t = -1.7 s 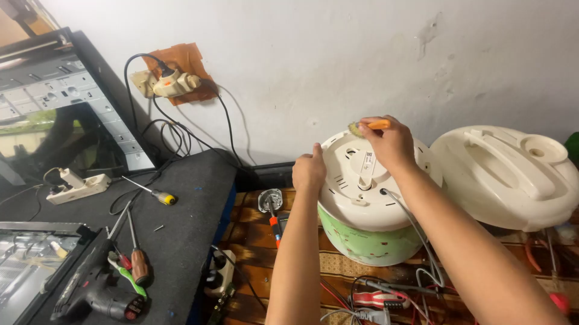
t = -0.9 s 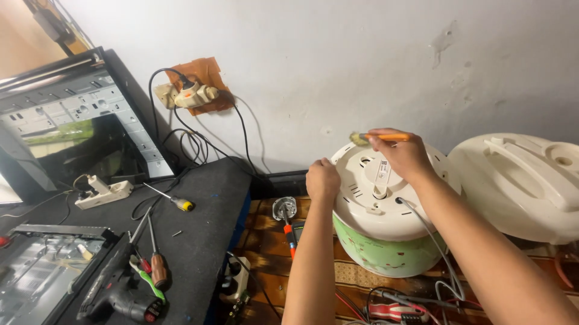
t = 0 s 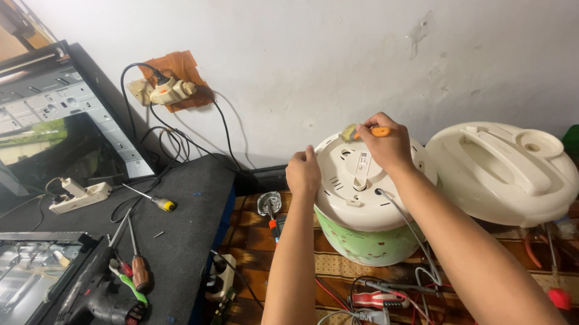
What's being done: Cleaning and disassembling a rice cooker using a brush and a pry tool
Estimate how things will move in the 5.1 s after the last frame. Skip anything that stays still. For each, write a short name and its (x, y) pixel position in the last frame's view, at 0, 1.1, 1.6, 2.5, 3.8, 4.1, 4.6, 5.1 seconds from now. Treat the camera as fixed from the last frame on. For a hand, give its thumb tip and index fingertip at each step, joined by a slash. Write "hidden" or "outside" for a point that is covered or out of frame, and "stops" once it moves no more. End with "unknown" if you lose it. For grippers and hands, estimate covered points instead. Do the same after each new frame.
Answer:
orange-handled paintbrush: (365, 132) (369, 127) (369, 127) (378, 118) (361, 156) (363, 133) (383, 127) (387, 132)
left hand: (311, 148)/(310, 156) (345, 154)/(339, 152) (323, 142)/(329, 131) (322, 138)/(323, 142) (308, 124)/(311, 142) (318, 126)/(315, 144) (345, 144)/(339, 145) (344, 143)/(338, 143)
right hand: (359, 128)/(364, 129) (360, 125)/(368, 125) (361, 125)/(368, 126) (371, 116)/(379, 114) (344, 137)/(350, 156) (353, 121)/(357, 133) (376, 112)/(380, 123) (381, 109)/(383, 131)

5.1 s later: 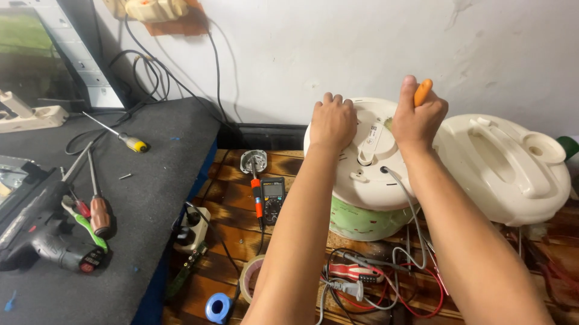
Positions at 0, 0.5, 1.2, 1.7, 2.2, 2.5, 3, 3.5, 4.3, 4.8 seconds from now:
orange-handled paintbrush: (408, 107) (419, 133) (435, 99) (378, 143) (437, 96) (406, 105) (402, 101) (412, 99) (401, 97) (392, 99)
left hand: (352, 111)/(345, 109) (351, 109)/(344, 108) (351, 110)/(344, 109) (350, 110)/(342, 109) (349, 110)/(342, 111) (351, 110)/(344, 111) (342, 114)/(343, 109) (340, 115)/(342, 110) (328, 110)/(327, 104) (325, 109)/(324, 99)
right hand: (410, 79)/(403, 105) (427, 85)/(412, 122) (419, 82)/(428, 99) (352, 141)/(354, 139) (420, 78)/(405, 90) (387, 94)/(397, 102) (392, 104)/(401, 99) (398, 98)/(404, 90) (395, 100)/(398, 92) (380, 109)/(389, 113)

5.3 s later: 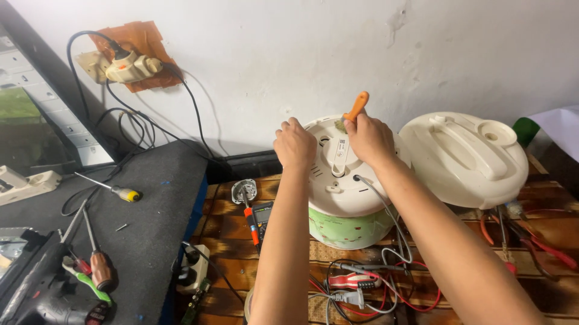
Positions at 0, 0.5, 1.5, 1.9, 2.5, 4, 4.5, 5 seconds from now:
orange-handled paintbrush: (353, 113) (363, 106) (352, 117) (358, 116) (350, 124) (347, 121) (347, 119) (349, 118)
left hand: (298, 135)/(297, 131) (308, 130)/(299, 130) (302, 139)/(282, 115) (309, 143)/(291, 128) (311, 131)/(306, 137) (303, 142)/(304, 135) stops
right hand: (346, 122)/(354, 127) (354, 111)/(360, 113) (342, 128)/(346, 124) (349, 126)/(355, 125) (343, 131)/(351, 136) (340, 130)/(350, 136) (343, 125)/(347, 117) (344, 124)/(348, 119)

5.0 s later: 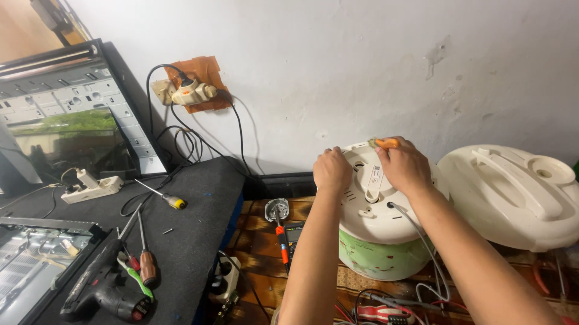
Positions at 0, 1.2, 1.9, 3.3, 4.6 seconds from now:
orange-handled paintbrush: (384, 143) (383, 149) (384, 147) (375, 159) (396, 143)
left hand: (337, 161)/(338, 159) (336, 164)/(338, 161) (336, 165)/(336, 162) (341, 158)/(331, 154) (339, 146)/(342, 137)
right hand: (378, 148)/(382, 144) (376, 155)/(385, 160) (379, 153)/(379, 147) (358, 161)/(351, 155) (381, 144)/(382, 150)

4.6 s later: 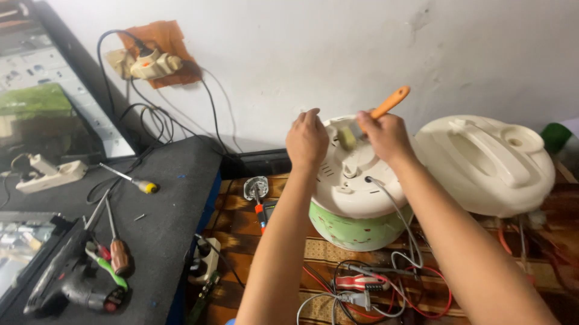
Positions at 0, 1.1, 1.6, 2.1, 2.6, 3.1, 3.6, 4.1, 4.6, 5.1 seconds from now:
orange-handled paintbrush: (374, 116) (485, 150) (515, 128) (427, 133) (387, 135) (400, 137) (404, 131) (394, 127) (390, 177) (388, 135)
cream rice cooker lid: (485, 162) (479, 165) (465, 111) (347, 114) (340, 110) (349, 107) (349, 110) (350, 107) (343, 111) (349, 108)
left hand: (315, 121)/(319, 111) (369, 226)/(332, 185) (380, 174)/(333, 152) (314, 132)/(298, 141) (286, 140)/(293, 146) (286, 137)/(299, 144) stops
right hand: (358, 117)/(359, 124) (494, 160)/(500, 148) (505, 117)/(500, 86) (398, 137)/(402, 95) (357, 131)/(356, 142) (366, 134)/(368, 137) (413, 114)/(388, 145) (386, 120)/(392, 128) (384, 173)/(377, 177) (385, 126)/(387, 133)

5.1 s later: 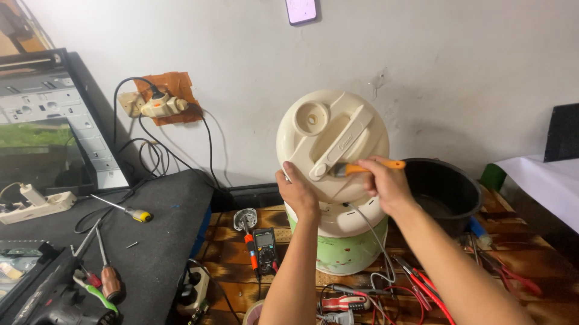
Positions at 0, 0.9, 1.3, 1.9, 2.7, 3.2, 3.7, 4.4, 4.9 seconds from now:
orange-handled paintbrush: (364, 167) (362, 143) (381, 146) (347, 166) (356, 164) (371, 187) (378, 195) (403, 273) (406, 275)
cream rice cooker lid: (333, 145) (329, 149) (332, 148) (332, 150) (333, 147) (331, 150) (333, 148) (335, 146) (370, 105)
left hand: (285, 164)/(294, 173) (290, 162)/(298, 174) (289, 162)/(297, 174) (289, 162)/(296, 173) (289, 161)/(297, 173) (289, 162)/(294, 176) (290, 162)/(296, 173) (295, 163)/(297, 170) (379, 156)/(350, 161)
right hand: (361, 160)/(363, 165) (362, 135)/(355, 139) (390, 140)/(385, 144) (350, 177)/(350, 168) (362, 166)/(352, 157) (382, 191)/(374, 184) (386, 202)/(380, 194) (410, 292)/(409, 275) (414, 293)/(411, 277)

